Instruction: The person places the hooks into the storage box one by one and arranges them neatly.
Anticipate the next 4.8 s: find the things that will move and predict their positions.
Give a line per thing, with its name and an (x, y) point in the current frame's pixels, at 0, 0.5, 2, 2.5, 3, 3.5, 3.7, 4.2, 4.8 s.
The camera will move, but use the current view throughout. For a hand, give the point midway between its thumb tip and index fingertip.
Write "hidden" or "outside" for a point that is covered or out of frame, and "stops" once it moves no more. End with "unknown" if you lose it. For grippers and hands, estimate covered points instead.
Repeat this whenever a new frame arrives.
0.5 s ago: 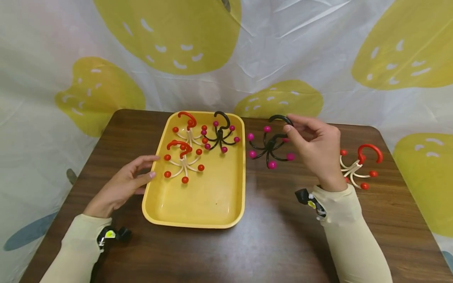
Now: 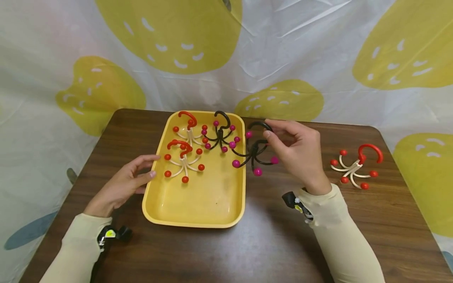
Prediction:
black hook with pink balls: (254, 149) (236, 155) (217, 166) stops
right hand: (266, 128) (246, 134) (221, 149) (221, 151) (224, 151) (234, 145) (242, 141) (263, 133) (299, 132)

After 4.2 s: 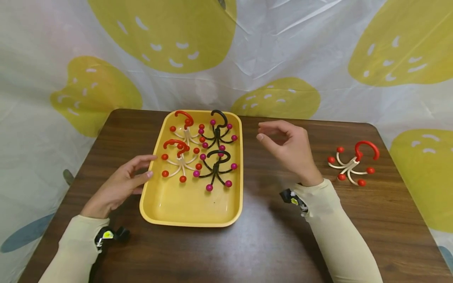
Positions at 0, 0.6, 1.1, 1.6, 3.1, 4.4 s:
white and red hook: (352, 164) (352, 164) (352, 164) (352, 164) (351, 163) (322, 160)
right hand: (260, 131) (296, 130) (323, 136) (354, 138) (363, 142) (337, 139)

